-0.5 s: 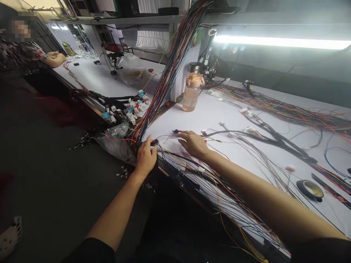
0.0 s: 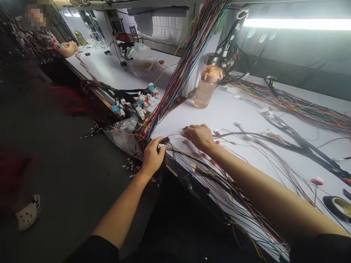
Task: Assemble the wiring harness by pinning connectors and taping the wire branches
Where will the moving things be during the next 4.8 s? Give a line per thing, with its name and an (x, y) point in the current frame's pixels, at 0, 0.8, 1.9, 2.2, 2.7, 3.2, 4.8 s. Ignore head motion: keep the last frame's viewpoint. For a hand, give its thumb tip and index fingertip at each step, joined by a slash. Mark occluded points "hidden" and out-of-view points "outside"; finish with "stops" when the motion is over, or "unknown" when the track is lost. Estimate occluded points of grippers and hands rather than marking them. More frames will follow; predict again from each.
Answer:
black multi-pin connector with coloured wires: (165, 141) (173, 138) (172, 139) (172, 139) (172, 139) (172, 139) (149, 130)
thin red wire with metal terminal: (181, 134) (238, 140) (213, 159) (194, 142) (205, 168) (216, 197) (259, 193)
left hand: (164, 146)/(163, 138) (170, 137)/(174, 131) (198, 147)/(197, 147) (184, 135)/(182, 134) (195, 154)/(199, 154) (238, 233)/outside (156, 139)/(155, 123)
right hand: (184, 134)/(186, 135) (251, 133)/(238, 140) (225, 161)/(224, 162) (226, 165)/(227, 168) (237, 232)/(238, 237) (225, 203)/(207, 197) (268, 192)/(248, 189)

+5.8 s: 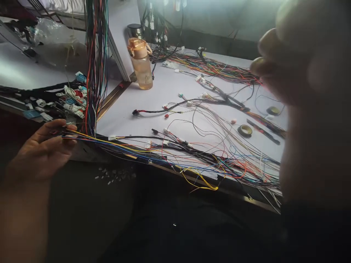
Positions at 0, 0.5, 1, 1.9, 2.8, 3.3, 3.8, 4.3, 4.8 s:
black multi-pin connector with coloured wires: (60, 132) (42, 132) (25, 146) (45, 151) (85, 147) (95, 151) (98, 152) (106, 152) (109, 153)
thin red wire with metal terminal: (158, 117) (78, 172) (68, 162) (85, 161) (108, 154) (108, 155) (111, 155) (113, 157) (118, 158)
left hand: (70, 138)/(62, 122) (48, 129)/(54, 121) (41, 144)/(50, 128) (57, 147)/(68, 136) (81, 145)/(94, 134) (86, 144)/(106, 141) (97, 148)/(108, 140) (102, 153)/(110, 144) (105, 154)/(113, 144)

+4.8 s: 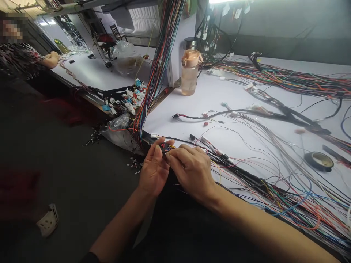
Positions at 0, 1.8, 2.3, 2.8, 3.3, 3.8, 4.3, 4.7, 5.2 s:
black multi-pin connector with coloured wires: (164, 148) (134, 133) (129, 121) (123, 106) (163, 113) (172, 110) (171, 110) (168, 110) (168, 111)
thin red wire with metal terminal: (167, 153) hidden hidden (177, 74) (199, 120) (196, 118) (199, 114) (214, 105) (216, 105)
left hand: (160, 147)/(164, 140) (121, 130)/(137, 126) unknown

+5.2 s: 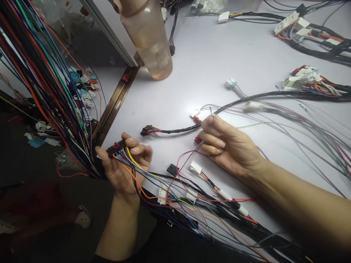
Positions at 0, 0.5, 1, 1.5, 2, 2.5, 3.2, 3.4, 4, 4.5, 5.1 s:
black multi-pin connector with coloured wires: (116, 148) (153, 148) (148, 148) (130, 148) (133, 143) (145, 138) (143, 141) (142, 142) (138, 140) (130, 144) (99, 171)
thin red wire with metal terminal: (212, 115) (219, 110) (214, 112) (199, 126) (198, 128) (199, 127) (199, 128) (198, 127) (197, 128) (197, 127) (234, 129)
black taped harness branch with small black plug: (197, 126) (197, 126) (197, 126) (197, 126) (197, 126) (195, 123) (194, 123) (193, 122) (196, 123) (197, 134) (197, 134)
left hand: (96, 145)/(122, 136) (134, 144)/(160, 139) (130, 146)/(156, 140) (120, 151)/(137, 138) (145, 142)/(140, 123) (146, 135)/(147, 127) (146, 141)/(142, 129) (145, 140)/(142, 130) (147, 133)/(145, 124) (135, 154)/(134, 137) (95, 185)/(99, 158)
right hand: (210, 116)/(211, 122) (216, 112)/(216, 121) (214, 115)/(214, 124) (200, 128)/(202, 138) (198, 128)/(200, 140) (198, 128)/(200, 140) (197, 129)/(198, 140) (197, 129)/(198, 140) (197, 129)/(198, 138) (197, 133)/(199, 141) unknown

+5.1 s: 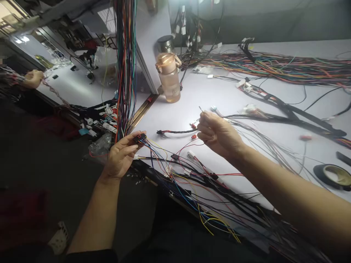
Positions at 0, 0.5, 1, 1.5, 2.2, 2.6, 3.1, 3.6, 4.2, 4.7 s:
black multi-pin connector with coloured wires: (140, 139) (120, 152) (122, 164) (147, 173) (156, 181) (155, 184) (162, 188) (160, 186) (156, 184) (162, 186)
thin red wire with metal terminal: (201, 111) (210, 121) (155, 174) (161, 183) (170, 188) (172, 190) (177, 195) (182, 199) (192, 201) (189, 205)
left hand: (138, 144)/(140, 133) (112, 160)/(118, 141) (107, 163)/(124, 153) (137, 180)/(144, 162) (153, 195)/(151, 175) (158, 199)/(153, 180) (158, 201)/(161, 182) (156, 196)/(157, 178) (148, 194)/(152, 178) (155, 195)/(159, 180)
right hand: (202, 114)/(208, 122) (210, 125)/(217, 138) (149, 176)/(158, 184) (152, 188)/(156, 196) (166, 195)/(162, 197) (168, 198)/(166, 202) (177, 202)/(171, 211) (184, 207)/(178, 210) (198, 204)/(196, 211) (195, 208)/(192, 215)

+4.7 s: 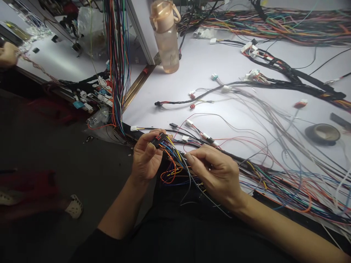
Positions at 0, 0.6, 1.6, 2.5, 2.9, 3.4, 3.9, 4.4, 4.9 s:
black multi-pin connector with coloured wires: (159, 140) (169, 141) (175, 148) (176, 152) (175, 150) (178, 153) (177, 158) (176, 157) (177, 160)
thin red wire with metal terminal: (185, 155) (185, 154) (189, 153) (191, 158) (191, 158) (191, 161) (192, 167) stops
left hand: (153, 146)/(156, 136) (164, 147)/(164, 138) (173, 158)/(172, 144) (173, 162)/(171, 150) (173, 161)/(171, 147) (177, 166)/(174, 151) (175, 169)/(173, 155) (174, 166)/(172, 154) (177, 171)/(175, 158)
right hand: (190, 156)/(187, 162) (186, 161)/(183, 168) (185, 161)/(186, 171) (188, 165)/(184, 170) (189, 165)/(187, 169) (190, 167)/(189, 176) (192, 175)/(188, 180) (191, 175)/(187, 178) (193, 175)/(191, 185)

